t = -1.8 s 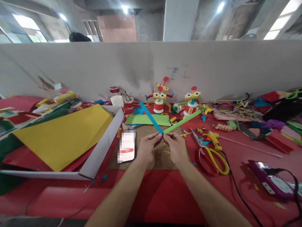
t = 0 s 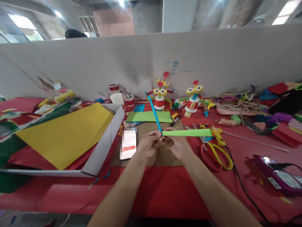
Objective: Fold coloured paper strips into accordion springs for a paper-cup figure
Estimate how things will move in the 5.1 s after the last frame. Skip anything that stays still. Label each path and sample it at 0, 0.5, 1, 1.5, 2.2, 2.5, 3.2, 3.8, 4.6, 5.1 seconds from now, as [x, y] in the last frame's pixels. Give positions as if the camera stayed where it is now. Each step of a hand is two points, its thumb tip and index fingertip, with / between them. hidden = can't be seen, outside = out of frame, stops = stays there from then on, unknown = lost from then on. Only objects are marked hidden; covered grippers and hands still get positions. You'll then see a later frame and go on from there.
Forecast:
right hand: [165, 134]/[167, 130] [165, 133]/[165, 130] [163, 133]/[164, 130] [164, 132]/[165, 129] [167, 129]/[165, 128] [163, 132]/[163, 131] [163, 132]/[164, 132] [165, 132]/[165, 139] [161, 132]/[162, 134] [161, 136]/[161, 131]

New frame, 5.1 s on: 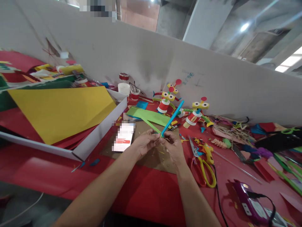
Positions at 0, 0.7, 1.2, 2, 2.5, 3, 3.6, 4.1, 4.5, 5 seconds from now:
left hand: [162, 136]/[158, 133] [163, 134]/[160, 133] [163, 134]/[160, 136] [163, 135]/[160, 136] [163, 137]/[160, 137] [164, 139]/[161, 137] [163, 136]/[161, 137] [164, 138]/[163, 137] [165, 138]/[165, 137] [163, 133]/[161, 133]
right hand: [160, 139]/[161, 134] [163, 136]/[163, 134] [163, 136]/[164, 135] [163, 136]/[164, 133] [164, 137]/[166, 136] [163, 138]/[164, 136] [164, 136]/[164, 135] [165, 133]/[163, 135] [166, 134]/[164, 134] [168, 132]/[166, 135]

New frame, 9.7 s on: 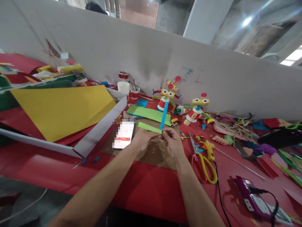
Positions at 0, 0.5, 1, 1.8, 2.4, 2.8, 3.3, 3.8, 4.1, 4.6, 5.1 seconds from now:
left hand: [163, 133]/[161, 131] [161, 133]/[160, 131] [164, 132]/[164, 129] [164, 132]/[159, 130] [163, 131]/[159, 132] [163, 132]/[158, 130] [163, 131]/[161, 130] [157, 130]/[157, 128] [159, 131]/[160, 130] [163, 132]/[161, 132] [165, 133]/[162, 134]

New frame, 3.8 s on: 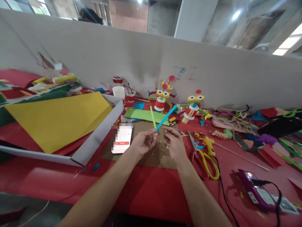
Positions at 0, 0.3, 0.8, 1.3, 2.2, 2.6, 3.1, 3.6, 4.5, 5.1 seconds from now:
joined blue and green paper strips: [157, 130] [159, 131] [159, 132] [159, 132] [159, 129] [160, 129] [160, 131] [159, 130] [159, 128] [153, 125]
left hand: [154, 131]/[154, 130] [157, 133]/[157, 131] [161, 133]/[159, 133] [163, 134]/[160, 135] [160, 130]/[158, 130] [160, 131]/[159, 130] [160, 132]/[157, 132] [159, 130]/[157, 131] [158, 129]/[157, 131] [152, 126]/[153, 126]
right hand: [165, 131]/[164, 129] [163, 133]/[164, 131] [161, 134]/[161, 132] [161, 134]/[161, 133] [166, 130]/[165, 130] [159, 133]/[158, 136] [159, 133]/[161, 141] [159, 132]/[159, 139] [160, 130]/[159, 137] [170, 128]/[168, 130]

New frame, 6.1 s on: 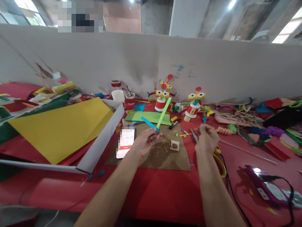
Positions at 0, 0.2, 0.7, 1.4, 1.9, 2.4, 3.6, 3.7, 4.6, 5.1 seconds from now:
joined blue and green paper strips: [157, 129] [158, 129] [163, 132] [160, 131] [163, 135] [163, 134] [162, 130] stops
left hand: [156, 129]/[157, 130] [157, 129]/[157, 131] [163, 133]/[162, 133] [160, 132]/[160, 131] [164, 135]/[163, 135] [165, 139]/[166, 139] [163, 133]/[162, 135] stops
right hand: [201, 123]/[201, 125] [173, 130]/[173, 126] [165, 133]/[165, 133] [165, 134]/[165, 131] [165, 138]/[164, 136] [165, 136]/[165, 137] [162, 134]/[163, 132] [161, 135]/[161, 131] [163, 134]/[161, 137] [162, 133]/[162, 136]

